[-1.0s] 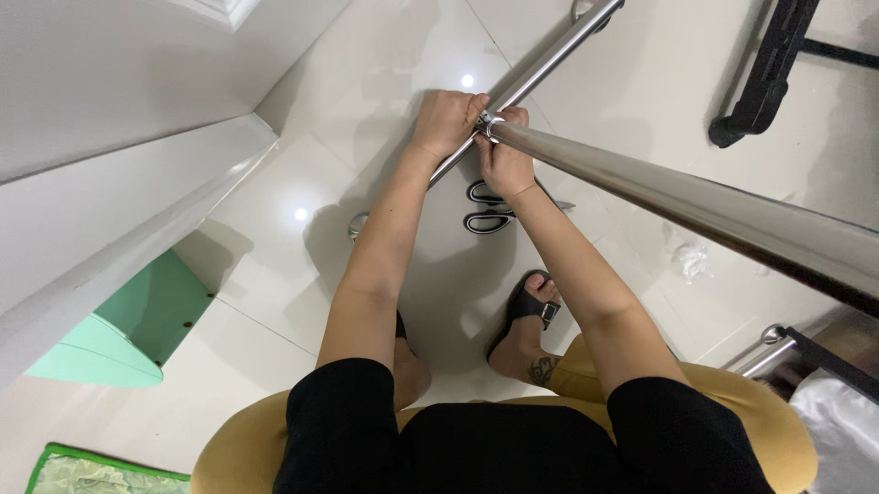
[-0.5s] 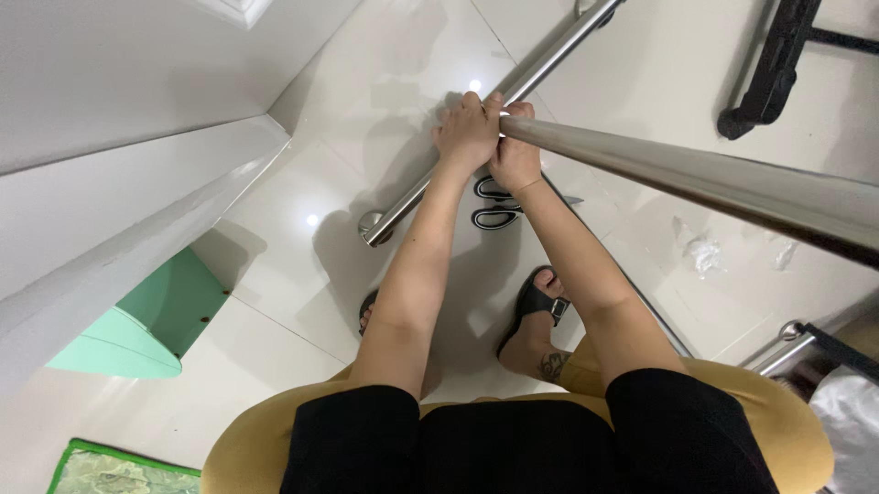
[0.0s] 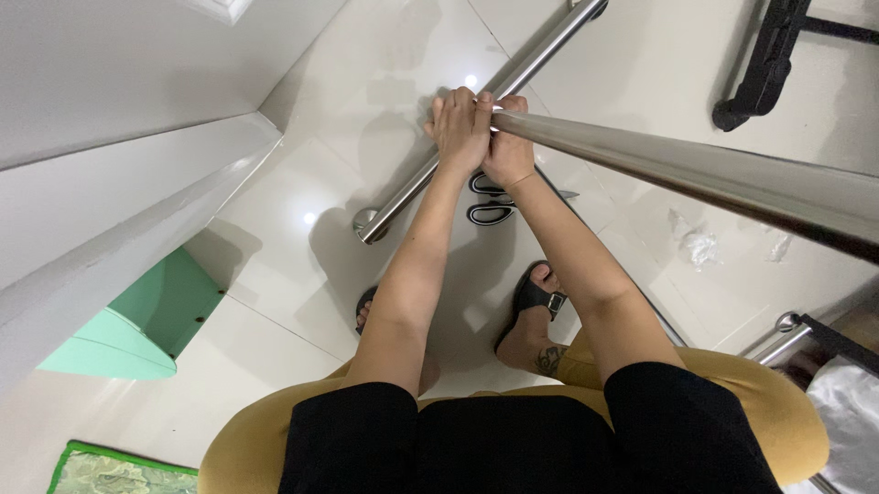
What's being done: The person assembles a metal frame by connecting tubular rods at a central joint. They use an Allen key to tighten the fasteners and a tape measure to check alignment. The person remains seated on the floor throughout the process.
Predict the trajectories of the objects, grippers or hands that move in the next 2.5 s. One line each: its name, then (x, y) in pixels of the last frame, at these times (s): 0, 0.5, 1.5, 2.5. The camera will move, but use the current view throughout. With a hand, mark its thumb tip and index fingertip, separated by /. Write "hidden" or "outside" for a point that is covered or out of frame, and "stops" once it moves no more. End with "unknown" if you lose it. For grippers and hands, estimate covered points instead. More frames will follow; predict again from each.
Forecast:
left hand: (488, 93)/(478, 108) (484, 95)/(477, 109) (475, 95)/(470, 104) (425, 81)/(428, 89)
right hand: (477, 126)/(487, 111) (483, 126)/(488, 108) (480, 128)/(491, 111) (483, 137)/(498, 138)

